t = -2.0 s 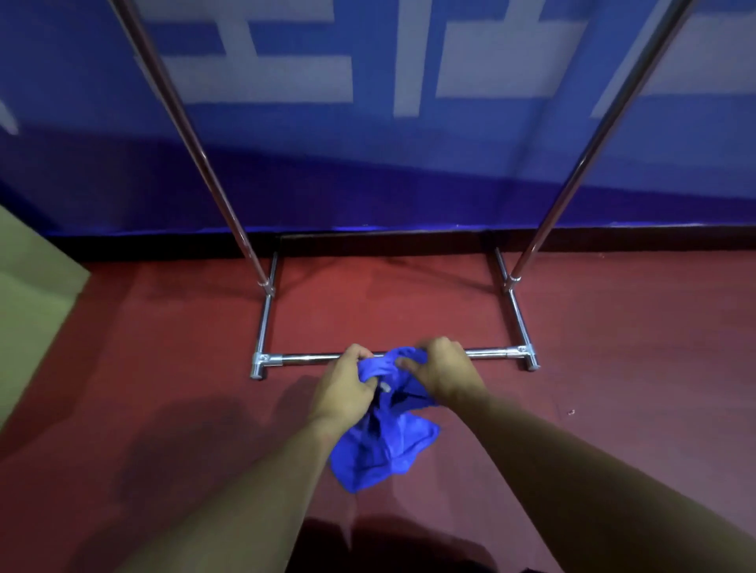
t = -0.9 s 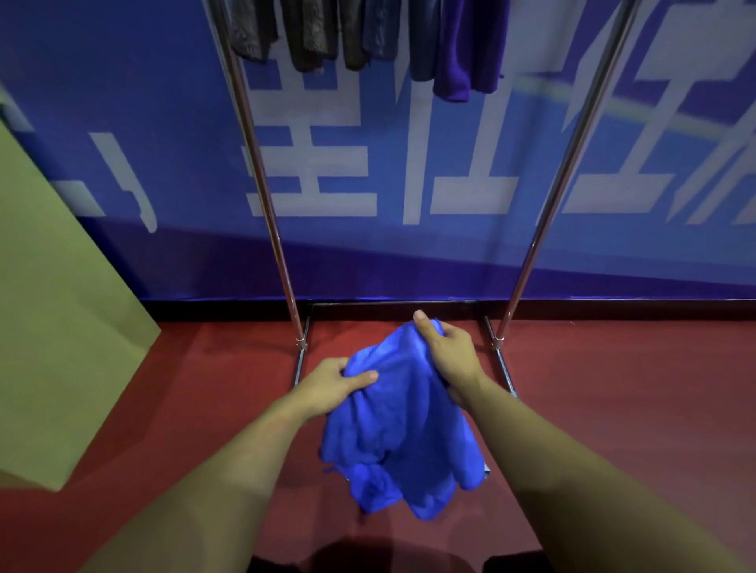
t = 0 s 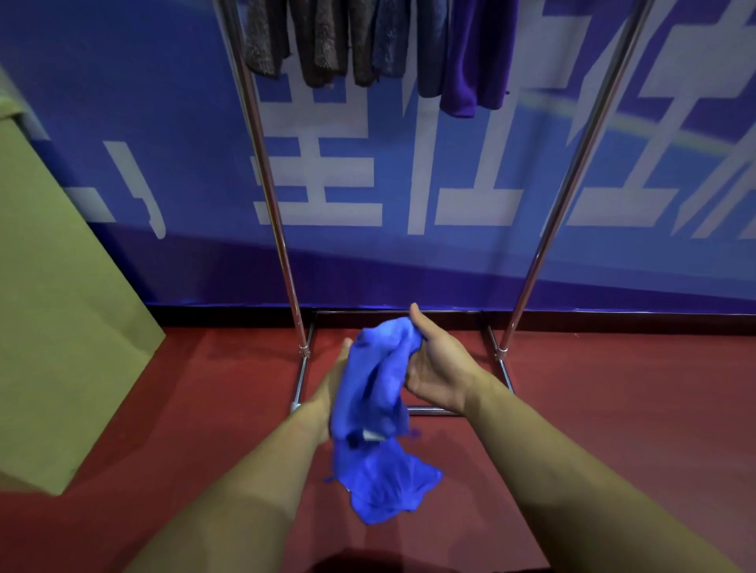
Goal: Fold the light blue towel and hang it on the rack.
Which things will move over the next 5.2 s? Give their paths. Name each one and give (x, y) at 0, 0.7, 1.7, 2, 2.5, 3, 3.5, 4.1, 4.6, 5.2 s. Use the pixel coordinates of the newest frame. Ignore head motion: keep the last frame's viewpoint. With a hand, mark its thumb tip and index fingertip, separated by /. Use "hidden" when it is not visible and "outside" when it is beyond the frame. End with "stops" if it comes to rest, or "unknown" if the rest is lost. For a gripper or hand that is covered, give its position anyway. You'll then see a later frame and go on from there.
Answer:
light blue towel: (376, 380) (398, 331) (424, 376) (435, 350) (413, 354) (403, 358) (405, 348) (411, 347) (406, 337) (409, 318)
left hand: (382, 360)/(379, 384) (337, 344)/(361, 351) (333, 382)/(341, 387) (361, 367)/(365, 383) (380, 368)/(392, 377) (319, 323)/(326, 323) (314, 300)/(315, 300) (320, 313)/(313, 306) (313, 310)/(303, 302) (299, 295)/(295, 290)
right hand: (409, 307)/(365, 338) (439, 310)/(436, 288) (468, 320)/(456, 322) (446, 313)/(430, 312) (448, 293)/(431, 288) (476, 333)/(474, 331) (496, 314)/(492, 324) (513, 309)/(509, 297) (512, 303)/(506, 290) (516, 273)/(522, 267)

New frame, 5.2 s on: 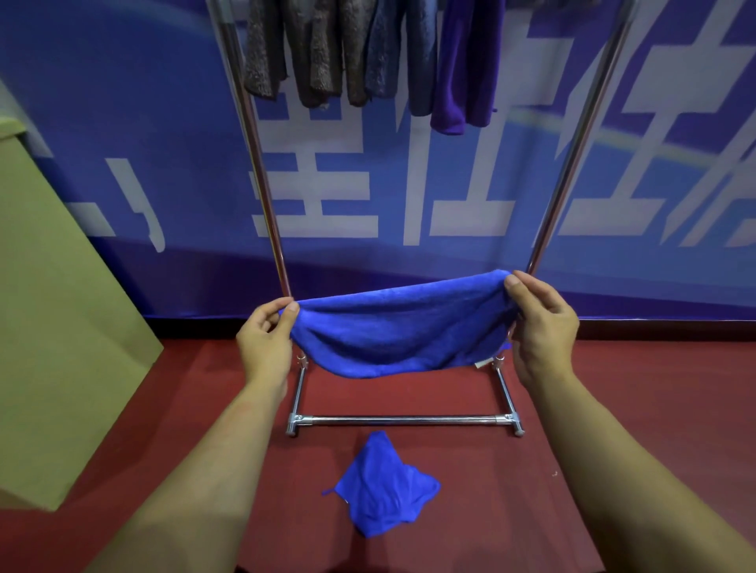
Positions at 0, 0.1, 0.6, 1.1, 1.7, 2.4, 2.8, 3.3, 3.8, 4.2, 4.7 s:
light blue towel: (404, 327) (404, 333) (402, 352) (396, 347) (393, 378) (402, 338) (399, 337) (400, 336) (403, 346) (401, 363) (406, 354)
left hand: (296, 306)/(292, 302) (296, 308)/(293, 301) (324, 338)/(303, 297) (316, 330)/(285, 307) (315, 332)/(319, 335) (309, 319)/(305, 313) (300, 310)/(295, 305) (311, 322)/(295, 309) (318, 334)/(318, 331) (359, 338)/(363, 343) (392, 324)/(402, 330)
right hand: (506, 282)/(511, 277) (506, 283)/(513, 277) (475, 331)/(496, 287) (466, 337)/(453, 333) (461, 360)/(462, 355) (491, 304)/(493, 311) (492, 302)/(493, 303) (486, 319)/(506, 304) (477, 331)/(472, 337) (446, 331)/(443, 345) (398, 322)/(397, 345)

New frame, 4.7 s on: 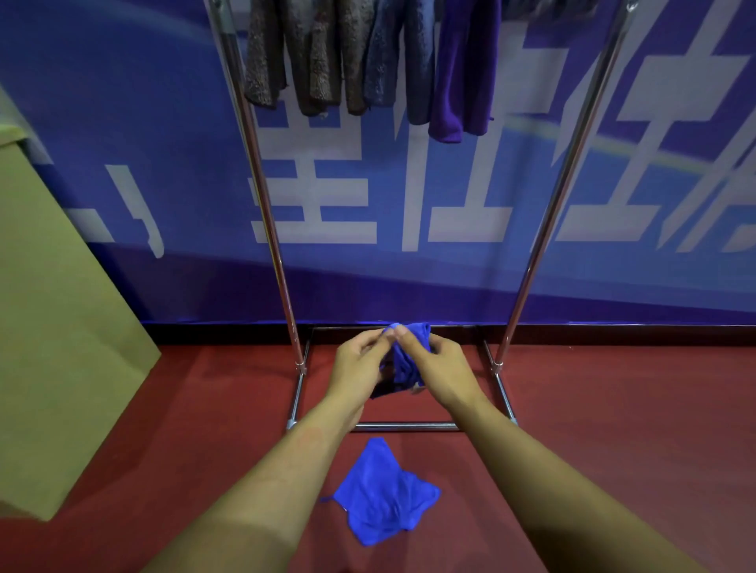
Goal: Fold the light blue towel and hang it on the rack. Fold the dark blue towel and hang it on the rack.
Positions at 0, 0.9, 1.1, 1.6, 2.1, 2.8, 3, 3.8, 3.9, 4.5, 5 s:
light blue towel: (405, 360) (393, 351) (400, 352) (399, 331) (401, 324) (541, 20) outside (518, 30) (518, 32) (511, 94) (511, 94)
left hand: (391, 330)/(400, 336) (393, 336)/(395, 345) (387, 333)/(398, 346) (400, 346)/(399, 333) (387, 334)/(386, 333) (521, 21)/(525, 23) outside (495, 31)/(506, 9) (495, 42)/(508, 24) (510, 80)/(492, 59) (401, 342)/(392, 328)
right hand: (397, 328)/(396, 351) (400, 332)/(394, 327) (393, 340)/(390, 336) (418, 341)/(400, 334) (420, 327)/(414, 324) (597, 24)/(584, 20) outside (578, 15)/(555, 10) (572, 31)/(549, 27) (556, 72)/(567, 61) (438, 351)/(446, 338)

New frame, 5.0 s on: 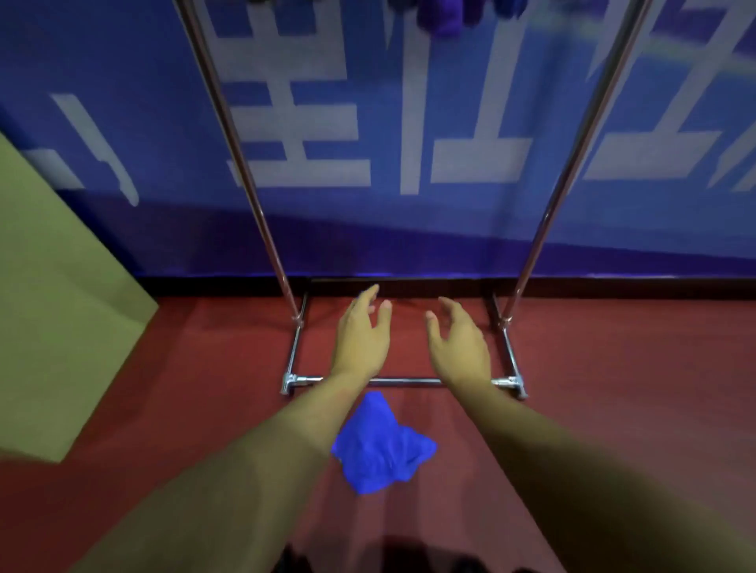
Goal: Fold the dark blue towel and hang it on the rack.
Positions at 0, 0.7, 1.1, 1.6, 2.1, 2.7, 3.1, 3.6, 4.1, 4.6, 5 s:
dark blue towel: (378, 447) (378, 447) (377, 448) (386, 433) (370, 395) (364, 480) (346, 427) (347, 378) (355, 360) (375, 374) (369, 377)
left hand: (387, 303)/(378, 287) (361, 431)/(344, 423) (364, 438)/(352, 441) (363, 403)/(357, 408) (378, 357)/(370, 367) (349, 349)/(323, 366) (355, 328)/(334, 348) (309, 333)/(332, 356) (306, 329)/(319, 338) (311, 328)/(320, 331) (289, 316)/(292, 330)
right hand: (429, 313)/(440, 298) (389, 427)/(399, 417) (385, 435)/(399, 438) (398, 422)/(404, 420) (386, 398)/(392, 341) (324, 390)/(332, 405) (322, 421)/(327, 432) (361, 305)/(323, 335) (413, 282)/(372, 304) (454, 309)/(419, 344) (438, 313)/(432, 348)

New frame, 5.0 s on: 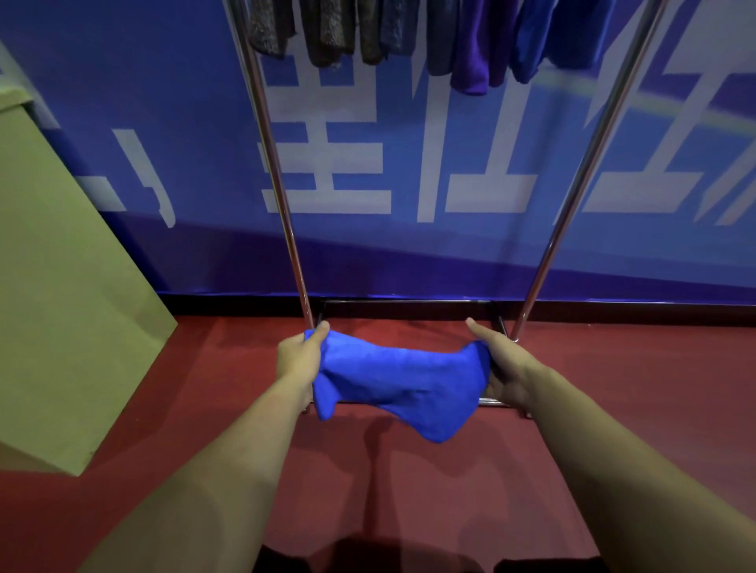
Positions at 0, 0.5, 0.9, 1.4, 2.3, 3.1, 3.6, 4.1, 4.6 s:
dark blue towel: (402, 380) (402, 344) (406, 334) (418, 359) (405, 325) (402, 338) (393, 350) (393, 353) (407, 356)
left hand: (326, 325)/(329, 338) (310, 306)/(317, 313) (318, 318)/(324, 312) (337, 339)/(342, 338) (305, 297)/(312, 302) (313, 311)/(315, 294) (312, 313)/(306, 276) (317, 325)/(311, 307) (324, 325)/(331, 319)
right hand: (464, 324)/(459, 355) (478, 316)/(475, 318) (490, 303)/(501, 293) (495, 310)/(491, 297) (504, 291)/(514, 285) (483, 321)/(509, 295) (465, 348)/(454, 347) (463, 350)/(455, 346) (481, 340)/(478, 337)

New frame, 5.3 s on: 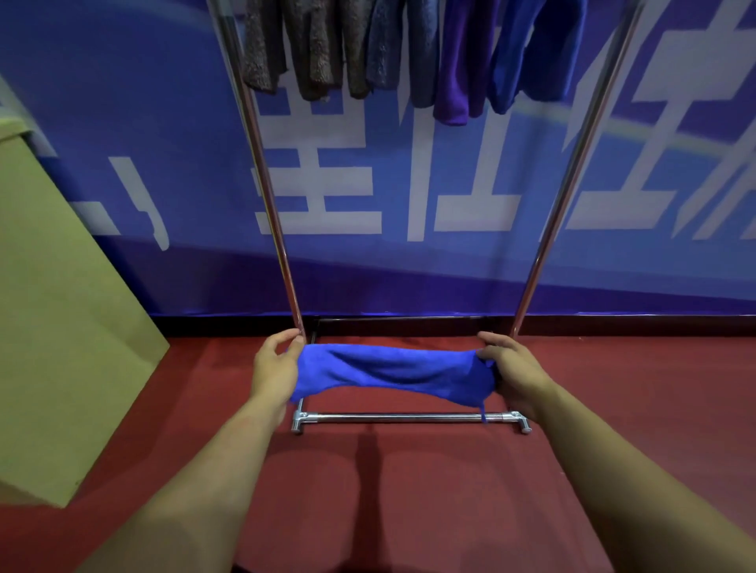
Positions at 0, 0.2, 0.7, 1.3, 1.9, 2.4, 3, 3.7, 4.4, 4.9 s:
dark blue towel: (395, 369) (395, 359) (401, 347) (402, 351) (402, 366) (402, 378) (417, 365) (408, 348) (395, 372) (404, 373)
left hand: (301, 340)/(302, 331) (302, 335)/(304, 328) (302, 319)/(301, 318) (319, 337)/(300, 319) (322, 344)/(319, 341) (372, 342)/(375, 350) (389, 331)/(411, 340) (384, 336)/(385, 331) (376, 326)/(391, 334) (401, 349)/(405, 331)
right hand: (476, 356)/(473, 337) (475, 340)/(475, 326) (498, 310)/(498, 310) (485, 337)/(503, 321) (468, 348)/(470, 355) (436, 345)/(432, 357) (416, 346)/(409, 349) (444, 340)/(434, 337) (390, 353)/(385, 340) (413, 341)/(396, 340)

